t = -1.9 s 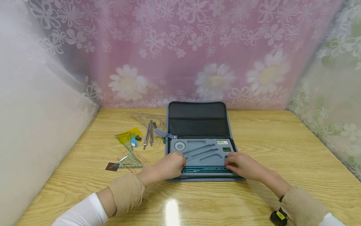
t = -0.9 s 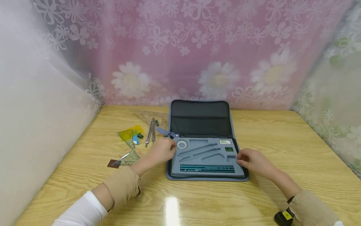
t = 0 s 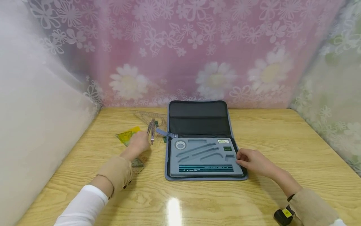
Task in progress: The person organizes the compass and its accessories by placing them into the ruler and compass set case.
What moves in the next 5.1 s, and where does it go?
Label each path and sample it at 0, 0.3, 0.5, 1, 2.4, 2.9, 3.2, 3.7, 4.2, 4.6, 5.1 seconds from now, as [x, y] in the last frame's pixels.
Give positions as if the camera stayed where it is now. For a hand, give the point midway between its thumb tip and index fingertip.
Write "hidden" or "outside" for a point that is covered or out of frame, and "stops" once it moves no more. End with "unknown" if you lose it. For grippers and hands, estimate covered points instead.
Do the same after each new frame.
silver metal compass: [149, 129] [147, 132] [144, 133] [141, 128] [194, 146] [204, 144] [211, 143] [206, 146] [196, 149] [200, 148] [200, 148]
left hand: [151, 145] [145, 145] [140, 145] [143, 129] [216, 137] [214, 143] [211, 145] [205, 149] unknown

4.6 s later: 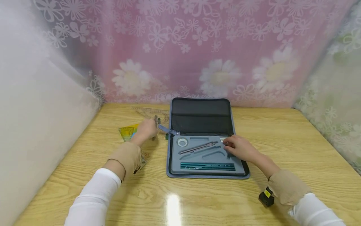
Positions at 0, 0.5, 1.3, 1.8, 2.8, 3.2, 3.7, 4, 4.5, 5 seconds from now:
silver metal divider compass: [156, 123] [155, 124] [138, 126] [150, 113] [210, 138] [215, 139] [209, 145] [208, 147] [208, 149] [206, 150]
left hand: [160, 131] [156, 136] [136, 130] [153, 108] [220, 138] [218, 142] [209, 150] [201, 152] stops
right hand: [227, 146] [227, 145] [229, 146] [234, 147] [235, 147] [226, 139] [221, 140] [222, 144] stops

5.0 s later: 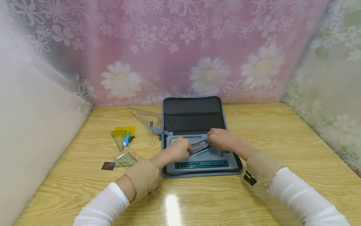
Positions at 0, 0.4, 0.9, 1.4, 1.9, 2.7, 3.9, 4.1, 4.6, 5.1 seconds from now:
left hand: [194, 152] [189, 152] [188, 155] [188, 154] [188, 153] [187, 153] [181, 156] [169, 147] [160, 141] [163, 140]
right hand: [214, 144] [209, 147] [207, 148] [207, 149] [206, 147] [206, 148] [210, 147] stops

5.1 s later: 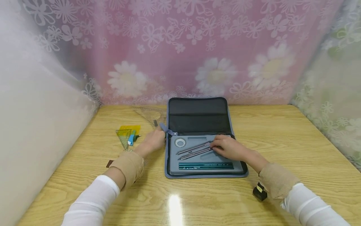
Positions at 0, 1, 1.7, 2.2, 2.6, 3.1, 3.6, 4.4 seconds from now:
small green lead case: [165, 136] [165, 133] [191, 136] [193, 138] stops
left hand: [167, 140] [169, 137] [192, 139] [193, 139] [192, 140] [189, 140] [149, 129] [158, 130]
right hand: [215, 149] [215, 148] [223, 149] stops

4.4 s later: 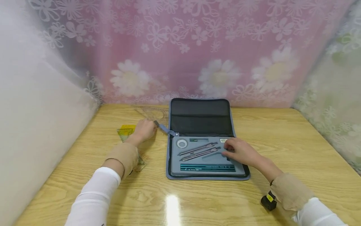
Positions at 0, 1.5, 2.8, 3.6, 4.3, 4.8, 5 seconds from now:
small dark green accessory box: [156, 123] [160, 122] [200, 137] [205, 135] [203, 139] stops
left hand: [159, 130] [161, 126] [201, 138] [208, 136] [204, 141] stops
right hand: [227, 152] [227, 152] [228, 151] [210, 136] [209, 140] stops

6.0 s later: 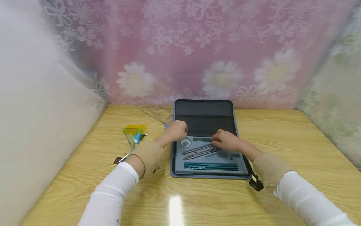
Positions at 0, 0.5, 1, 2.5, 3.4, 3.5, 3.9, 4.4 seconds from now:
dark green compass attachment: [143, 136] [143, 136] hidden [215, 138] [230, 147] [233, 147] [238, 151] [232, 156]
left hand: [186, 134] [148, 132] [148, 135] [219, 140] [230, 147] [227, 146] [221, 145] [208, 146]
right hand: [215, 141] [217, 143] [218, 143] [233, 144] [236, 146] [240, 145] [242, 150] [234, 156]

